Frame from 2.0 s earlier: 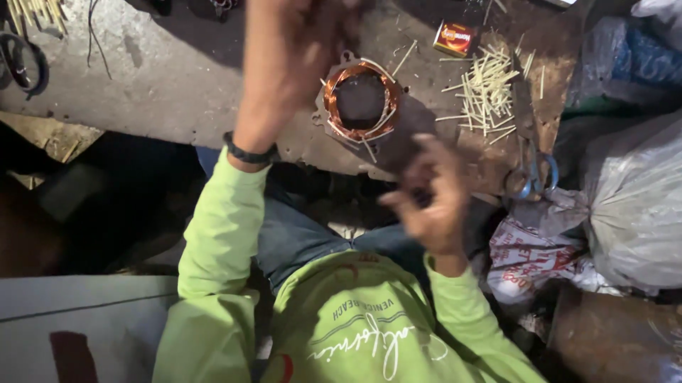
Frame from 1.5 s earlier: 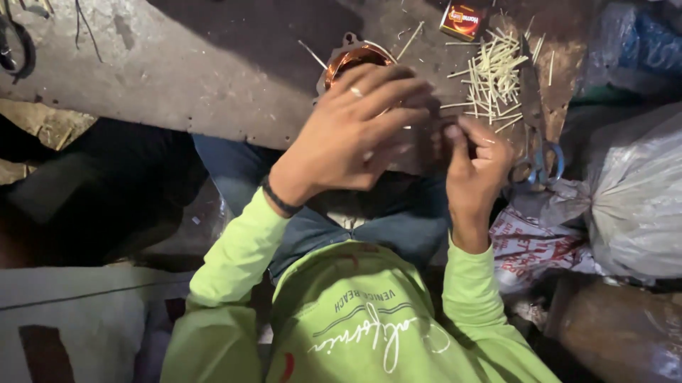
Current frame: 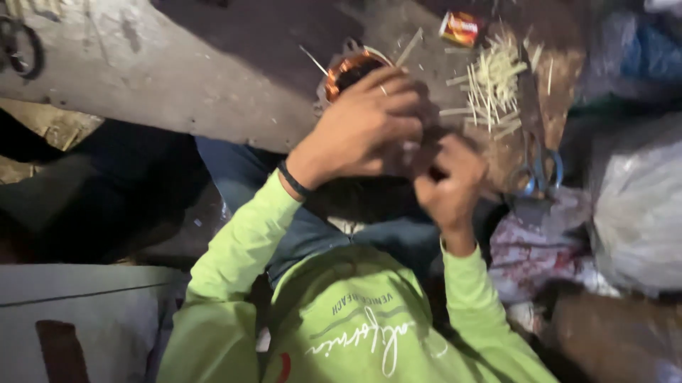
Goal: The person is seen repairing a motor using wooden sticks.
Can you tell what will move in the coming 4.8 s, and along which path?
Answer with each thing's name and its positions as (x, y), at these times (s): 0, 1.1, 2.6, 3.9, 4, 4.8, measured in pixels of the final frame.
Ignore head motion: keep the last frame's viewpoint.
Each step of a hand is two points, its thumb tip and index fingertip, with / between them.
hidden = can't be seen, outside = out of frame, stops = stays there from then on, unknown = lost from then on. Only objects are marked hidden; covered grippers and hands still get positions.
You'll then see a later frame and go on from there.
left hand: (402, 152)/(412, 141) (392, 162)/(408, 146) (381, 169)/(416, 138) (386, 164)/(408, 144) (383, 166)/(407, 147) (393, 161)/(406, 148)
right hand: (415, 155)/(421, 159) (414, 160)/(416, 159) (502, 150)/(500, 149) (426, 158)/(437, 157) (429, 157)/(434, 155) (433, 154)/(438, 156)

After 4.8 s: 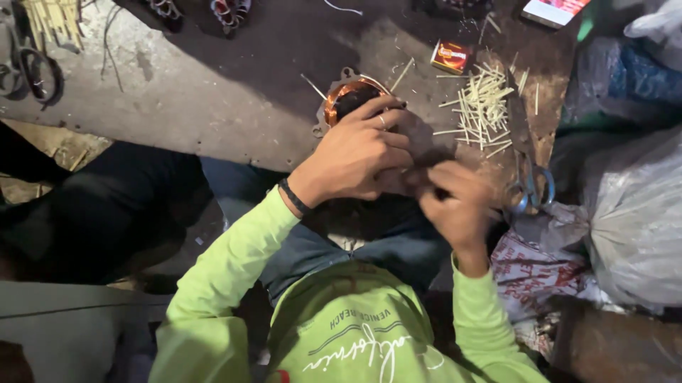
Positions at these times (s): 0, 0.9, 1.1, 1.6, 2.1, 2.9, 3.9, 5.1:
thin white stick: hidden (387, 154) (387, 154) (387, 154) (380, 142) (376, 142) hidden hidden
left hand: (388, 179)/(400, 167) (382, 180)/(400, 117) (372, 175)/(320, 118) (369, 167)/(377, 140) (355, 152)/(370, 137) (364, 147)/(357, 141) (329, 127)/(337, 116) (321, 125)/(345, 110)
right hand: (426, 173)/(431, 175) (419, 156)/(421, 156) (414, 156)/(408, 171) (450, 158)/(430, 165) (389, 145)/(384, 133) (429, 136)/(425, 135) (365, 148)/(364, 134) (363, 151)/(369, 136)

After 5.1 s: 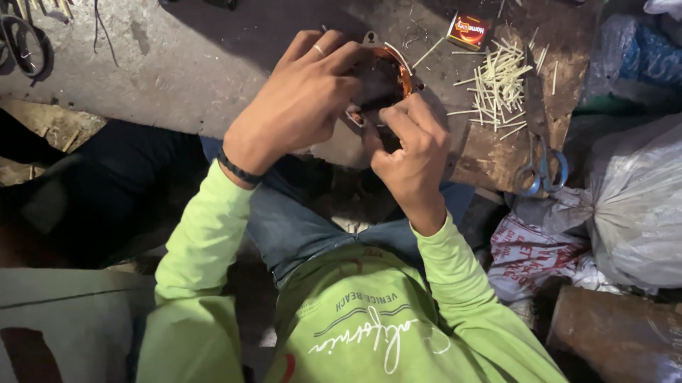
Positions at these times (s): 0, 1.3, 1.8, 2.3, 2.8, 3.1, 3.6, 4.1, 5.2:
thin white stick: (461, 112) (461, 112) (461, 112) (461, 112) (470, 107) (490, 117) (506, 147) (494, 151) (481, 152)
left hand: (330, 105)/(356, 88) (338, 127)/(355, 112) (350, 170)/(333, 131) (400, 140)/(317, 81) (400, 137)/(384, 97) (392, 118)/(393, 104) (432, 152)/(443, 140) (426, 154)/(441, 142) (450, 155)/(471, 106)
right hand: (375, 133)/(383, 117) (384, 130)/(381, 119) (442, 107)/(450, 80) (470, 122)/(477, 103) (478, 108)/(482, 102) (484, 119)/(479, 117) (497, 141)/(506, 143) (487, 142)/(498, 142) (476, 144)/(485, 144)

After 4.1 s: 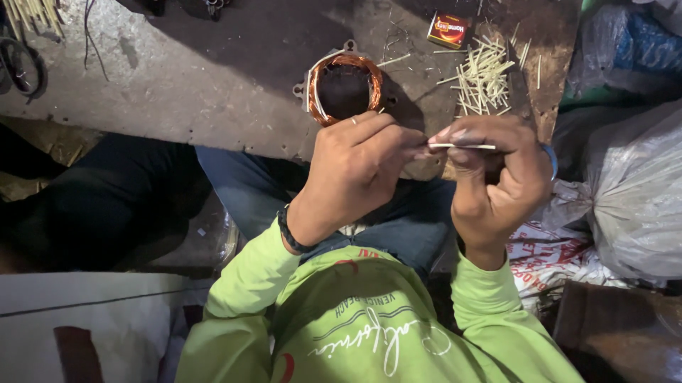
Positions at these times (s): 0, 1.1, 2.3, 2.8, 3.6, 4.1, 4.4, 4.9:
copper-wound motor stator: (344, 90) (344, 90) (344, 90) (344, 90) (344, 90) (340, 73) stops
thin white stick: (461, 146) (452, 147) hidden (367, 108) (367, 108) (385, 113) stops
left hand: (400, 152)/(413, 139) (423, 151)/(437, 102) (390, 161)/(392, 161) (326, 143)/(266, 87) (306, 141)/(306, 119) (388, 127)/(408, 107) (386, 127)/(402, 109) (388, 132)/(406, 105)
right hand: (454, 137)/(466, 136) (449, 139)/(459, 140) (368, 138)/(367, 116) (396, 119)/(398, 113) (415, 90)/(414, 85) (423, 117)/(419, 117) (422, 119)/(417, 113) (417, 131)/(422, 122)

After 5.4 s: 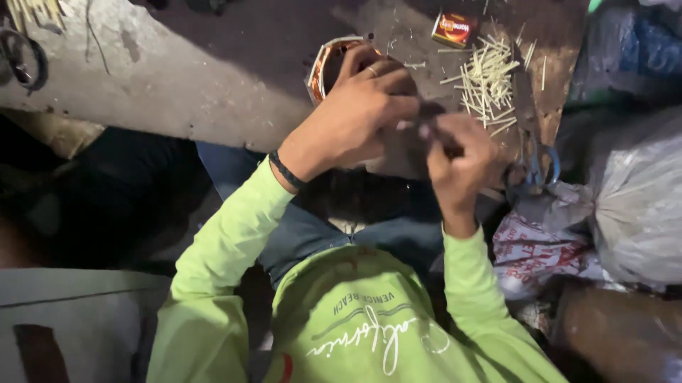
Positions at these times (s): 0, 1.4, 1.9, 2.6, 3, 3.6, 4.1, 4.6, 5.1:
left hand: (394, 133)/(409, 119) (405, 127)/(415, 113) (394, 129)/(418, 110) (411, 127)/(417, 112) (394, 142)/(413, 109) (391, 137)/(418, 115) (389, 138)/(403, 122) (391, 137)/(403, 126) (400, 146)/(419, 88)
right hand: (429, 129)/(433, 124) (408, 146)/(412, 134) (430, 132)/(430, 123) (434, 115)/(434, 121) (483, 118)/(497, 105) (423, 134)/(432, 123) (421, 135)/(423, 127) (423, 135)/(423, 127) (478, 72)/(497, 53)

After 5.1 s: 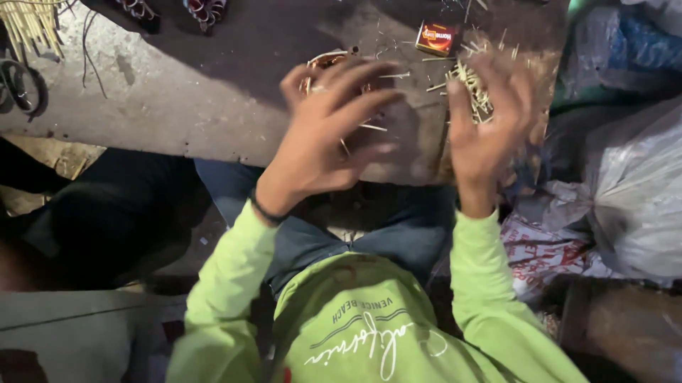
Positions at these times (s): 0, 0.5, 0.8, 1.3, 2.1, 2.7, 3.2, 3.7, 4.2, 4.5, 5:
copper-wound motor stator: (341, 88) (341, 88) (341, 88) (343, 107) stops
thin white stick: (373, 128) (373, 128) (373, 128) (366, 131) (352, 139) (369, 121) (369, 118) (367, 129) stops
thin white stick: hidden hidden hidden hidden hidden hidden hidden hidden hidden (438, 90) (494, 139)
left hand: (385, 158)/(398, 103) (316, 149)/(304, 119) (326, 171)/(294, 130) (327, 163)/(355, 135) (326, 147)/(336, 133) (348, 137)/(350, 121) (350, 149)/(349, 138) (327, 168)/(342, 140) (364, 192)/(369, 182) (389, 194)/(397, 183) (411, 183)/(413, 171)
right hand: (456, 85)/(473, 66) (402, 132)/(395, 151) (403, 123)/(400, 105) (408, 173)/(396, 160) (373, 134)/(368, 131) (383, 116)/(378, 106) (401, 106)/(380, 104) (404, 117)/(382, 109) (453, 106)/(459, 85) (442, 94)/(442, 84) (488, 134)/(487, 126)

